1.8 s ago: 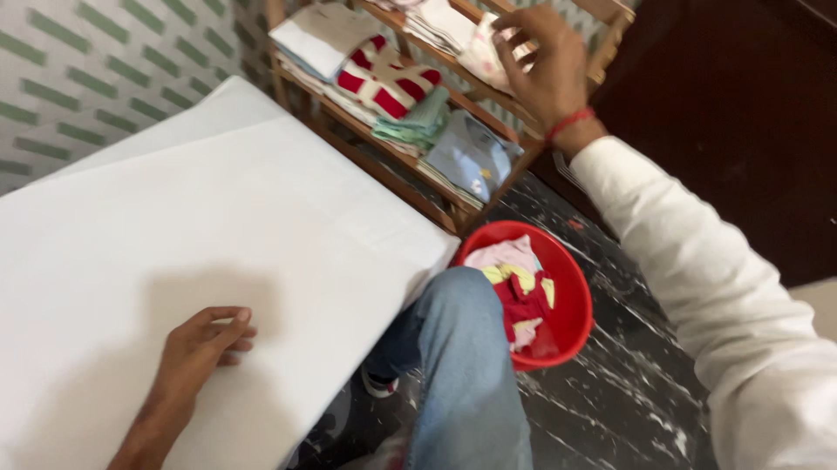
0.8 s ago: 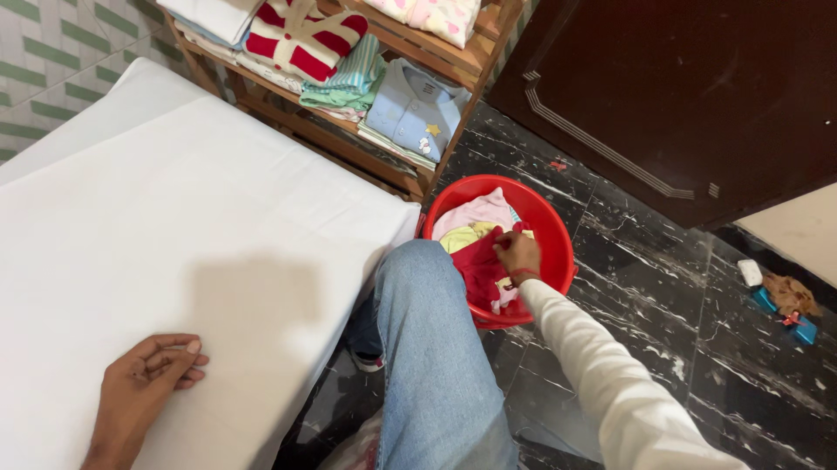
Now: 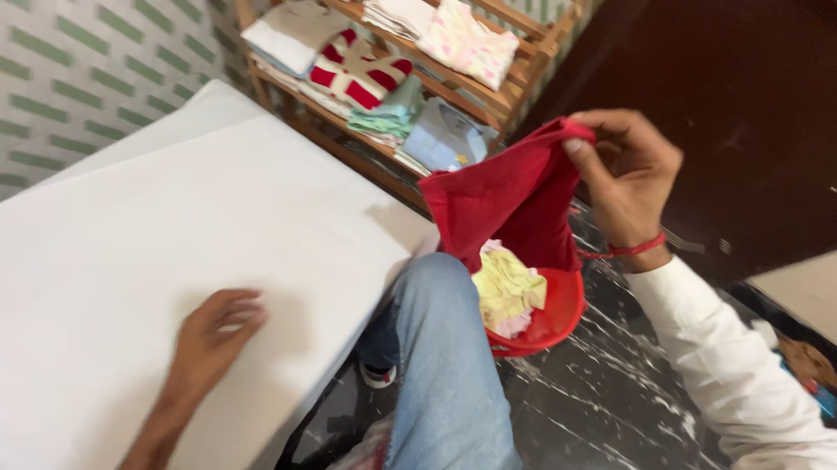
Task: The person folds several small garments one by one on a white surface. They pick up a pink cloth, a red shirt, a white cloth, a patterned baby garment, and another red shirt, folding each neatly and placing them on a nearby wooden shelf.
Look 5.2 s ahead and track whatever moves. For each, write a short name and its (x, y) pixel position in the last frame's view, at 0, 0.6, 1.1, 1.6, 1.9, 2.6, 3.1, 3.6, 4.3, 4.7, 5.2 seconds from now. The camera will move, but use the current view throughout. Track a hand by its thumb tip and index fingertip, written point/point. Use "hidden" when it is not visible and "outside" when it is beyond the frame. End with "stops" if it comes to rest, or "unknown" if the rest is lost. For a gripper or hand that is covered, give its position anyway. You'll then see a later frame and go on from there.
red long-sleeved baby shirt: (510, 202) (267, 228) (54, 416) (217, 331) (220, 314) stops
left hand: (263, 314)/(260, 292) (142, 242)/(166, 238) outside (167, 247)/(128, 215) (186, 308)/(122, 290) (196, 314)/(128, 293) (193, 314)/(145, 290) (201, 320)/(155, 297) (208, 324)/(165, 296) (223, 330)/(189, 300) (226, 332)/(189, 304)
right hand: (568, 139)/(577, 118) (309, 104)/(310, 61) (192, 406)/(181, 352) (317, 279)/(329, 246) (225, 291)/(218, 256) (197, 280)/(189, 234) (192, 302)/(177, 256) (220, 277)/(219, 232) (224, 301)/(218, 251) (218, 321)/(203, 278) (223, 292)/(214, 241)

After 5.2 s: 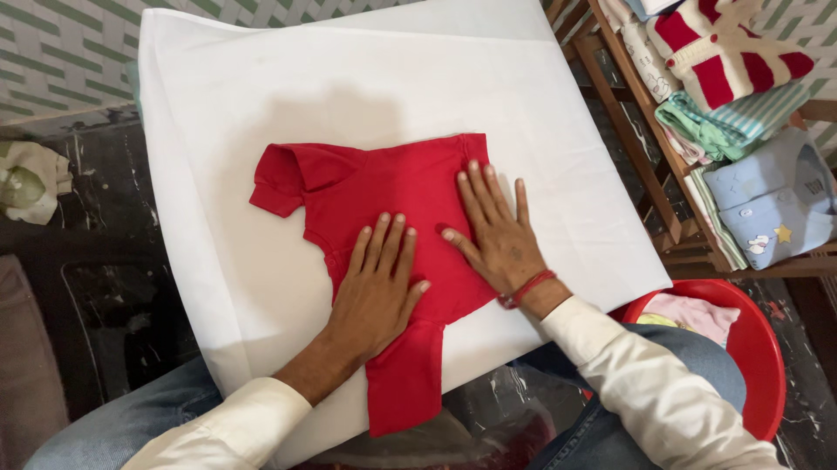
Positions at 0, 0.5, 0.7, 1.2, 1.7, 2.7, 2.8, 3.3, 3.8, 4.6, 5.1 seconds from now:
red long-sleeved baby shirt: (408, 228) (399, 231) (403, 235) (397, 226) (397, 229) (408, 229) (408, 229) (406, 228) (404, 229) (399, 230) (422, 275)
left hand: (429, 280)/(410, 227) (404, 430)/(435, 381) (414, 427)/(442, 383) (392, 278)/(403, 238) (357, 243)/(375, 196) (394, 259)/(389, 242) (396, 282)/(392, 261) (374, 290)/(384, 261) (359, 296)/(365, 281) (372, 324)/(383, 310) (416, 281)/(391, 271)
right hand: (440, 230)/(462, 169) (505, 298)/(498, 273) (514, 290)/(499, 276) (488, 252)/(487, 241) (458, 258)/(454, 244) (408, 329)/(404, 312) (420, 320)/(432, 319) (411, 301)/(406, 279) (448, 281)/(468, 273) (499, 276)/(492, 270) (480, 267)/(479, 253)

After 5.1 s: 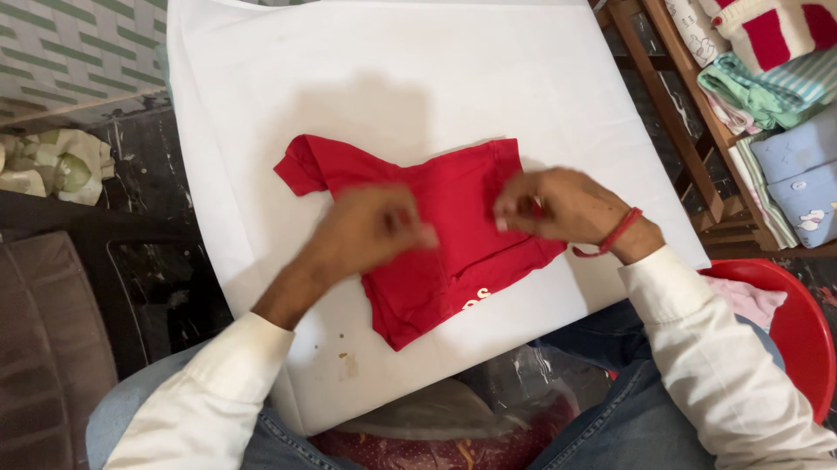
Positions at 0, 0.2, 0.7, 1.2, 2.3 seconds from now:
left hand: (436, 241)/(411, 232) (340, 153)/(297, 135) (346, 140)/(313, 127) (379, 232)/(383, 198) (382, 231)/(387, 194)
right hand: (501, 229)/(500, 216) (498, 174)/(485, 136) (501, 166)/(492, 157) (510, 210)/(491, 199) (430, 248)/(433, 258)

